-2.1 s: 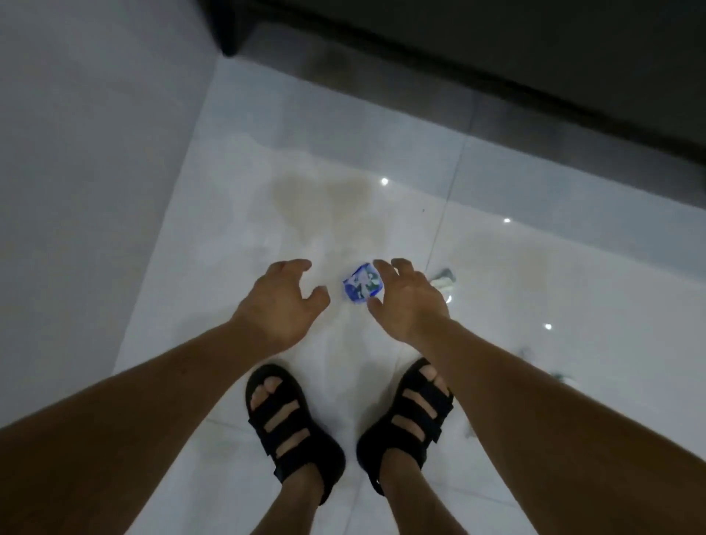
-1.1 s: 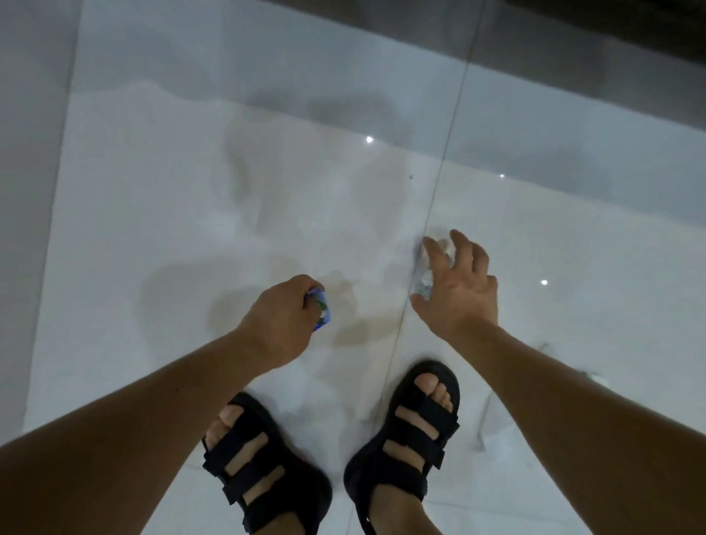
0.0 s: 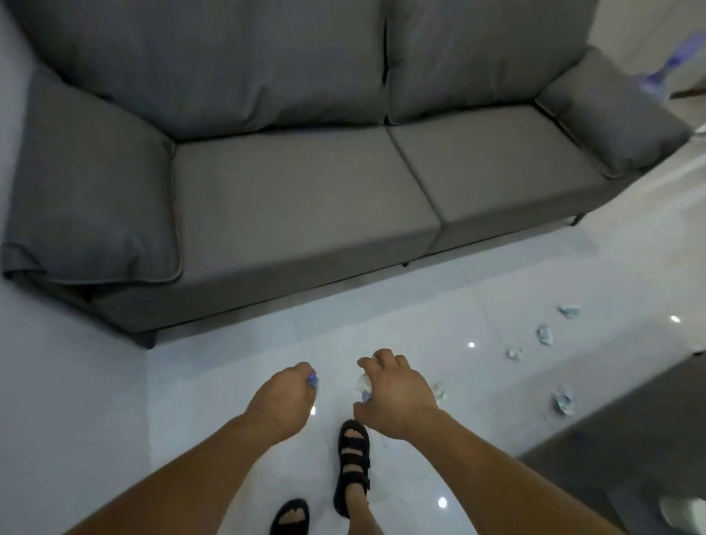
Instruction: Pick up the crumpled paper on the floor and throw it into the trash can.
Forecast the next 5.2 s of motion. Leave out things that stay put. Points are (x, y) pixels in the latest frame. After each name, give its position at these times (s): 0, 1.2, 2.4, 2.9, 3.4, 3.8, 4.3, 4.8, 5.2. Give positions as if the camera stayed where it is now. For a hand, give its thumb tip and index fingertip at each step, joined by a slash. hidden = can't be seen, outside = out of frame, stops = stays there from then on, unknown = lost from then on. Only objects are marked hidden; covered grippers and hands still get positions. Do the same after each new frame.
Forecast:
crumpled blue and white wrapper: (313, 381) hidden hidden hidden hidden hidden hidden outside hidden
crumpled white and blue paper: (365, 387) hidden hidden hidden hidden hidden hidden outside outside

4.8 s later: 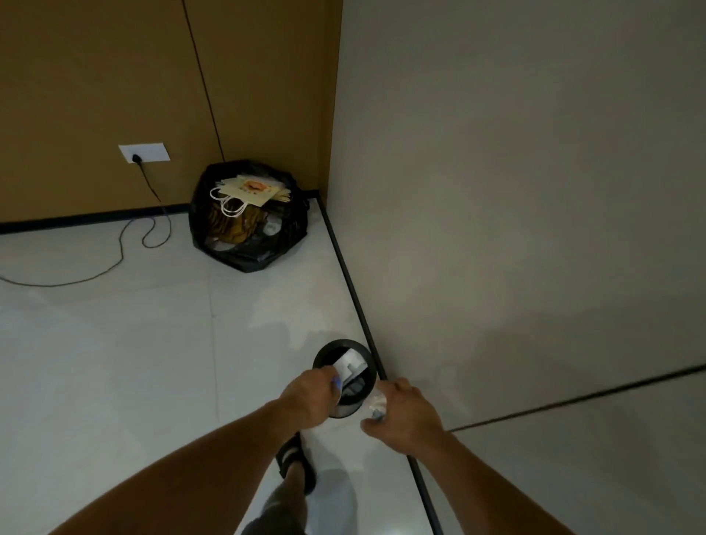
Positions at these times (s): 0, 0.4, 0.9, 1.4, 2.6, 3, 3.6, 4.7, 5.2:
crumpled white and blue paper: (377, 405) (359, 355) (343, 363) hidden hidden hidden hidden hidden hidden
left hand: (334, 380)/(334, 383) (343, 335)/(343, 342) (333, 363)/(330, 357) (297, 325)/(282, 315) unknown
right hand: (362, 422)/(375, 382) (348, 356)/(359, 342) (338, 378)/(349, 361) (308, 332)/(315, 303) unknown

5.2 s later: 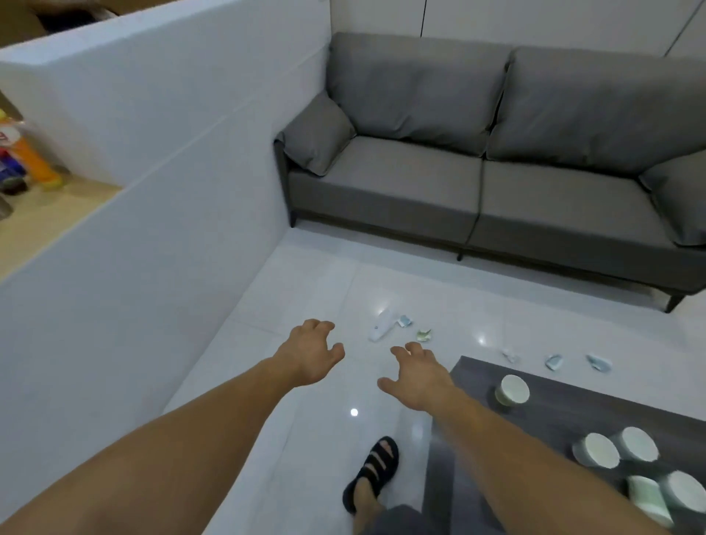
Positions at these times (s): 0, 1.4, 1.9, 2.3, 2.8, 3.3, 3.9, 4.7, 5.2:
white tissue: (383, 324) (383, 324) (389, 309) (385, 313) (391, 313) (389, 320) hidden hidden hidden
crushed blue paper cup: (405, 321) (405, 321) (405, 321) (405, 321) (398, 308) (393, 318) (403, 289) (457, 236) (494, 472)
crushed green paper cup: (424, 334) (424, 334) (424, 334) (424, 334) (424, 334) (422, 333) (421, 307) (459, 280) (441, 528)
left hand: (340, 344)/(329, 322) (384, 292)/(381, 292) (390, 311)/(389, 293) (387, 307)/(387, 304) (395, 311)/(398, 293) (395, 313)/(397, 310) (408, 284)/(409, 282) (453, 230)/(464, 228) (478, 461)/(507, 471)
right hand: (379, 377)/(395, 346) (384, 314)/(391, 297) (387, 302)/(393, 300) (403, 317)/(409, 310) (394, 302)/(395, 301) (413, 324)/(425, 316) (423, 299)/(425, 297) (457, 265)/(471, 266) (440, 522)/(463, 531)

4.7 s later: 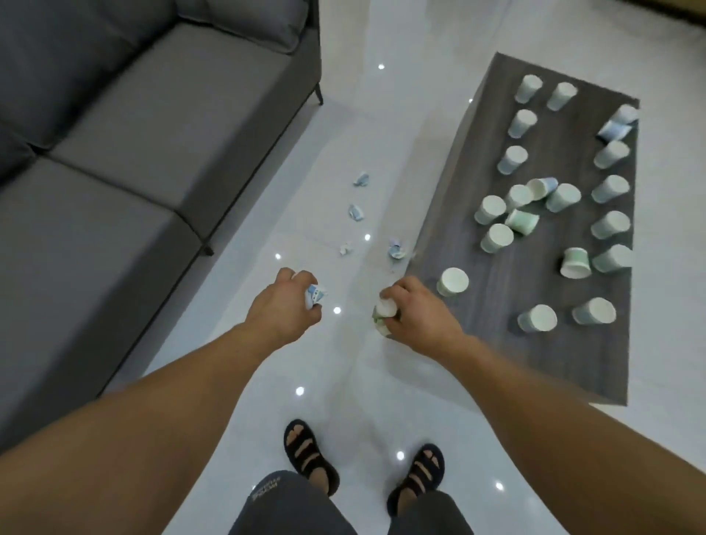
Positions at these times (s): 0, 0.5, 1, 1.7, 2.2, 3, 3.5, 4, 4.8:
crushed blue paper cup: (314, 295) outside outside outside outside outside outside outside outside
crushed green paper cup: (384, 314) outside outside outside outside outside outside outside outside
left hand: (318, 303)/(312, 282) outside outside outside outside outside outside outside outside
right hand: (386, 318)/(382, 296) outside outside outside outside outside outside outside outside

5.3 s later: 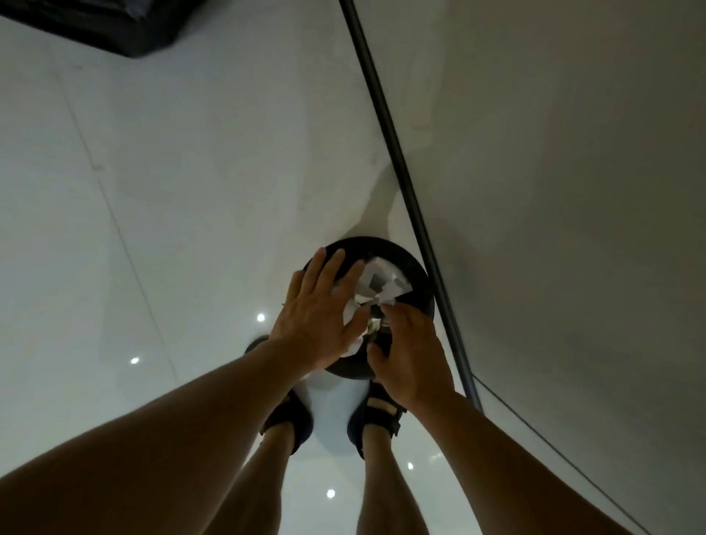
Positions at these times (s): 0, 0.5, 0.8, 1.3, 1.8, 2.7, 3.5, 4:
left hand: (370, 306)/(358, 261) (343, 338)/(331, 292) (183, 411)/(176, 292) unknown
right hand: (365, 340)/(380, 301) (376, 369)/(392, 309) (357, 414)/(373, 287) unknown

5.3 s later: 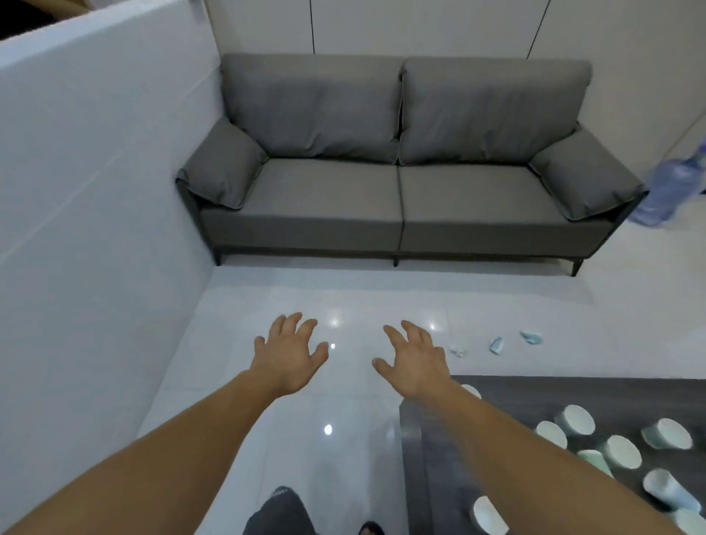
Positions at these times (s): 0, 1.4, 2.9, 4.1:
crushed blue paper cup: hidden (541, 279) (491, 346) (470, 324)
left hand: (322, 341)/(311, 319) (527, 236)/(531, 238) (490, 342)/(507, 349) (468, 322)/(480, 322)
right hand: (375, 356)/(388, 323) (517, 268)/(537, 278) (489, 341)/(502, 348) (453, 353)/(456, 350)

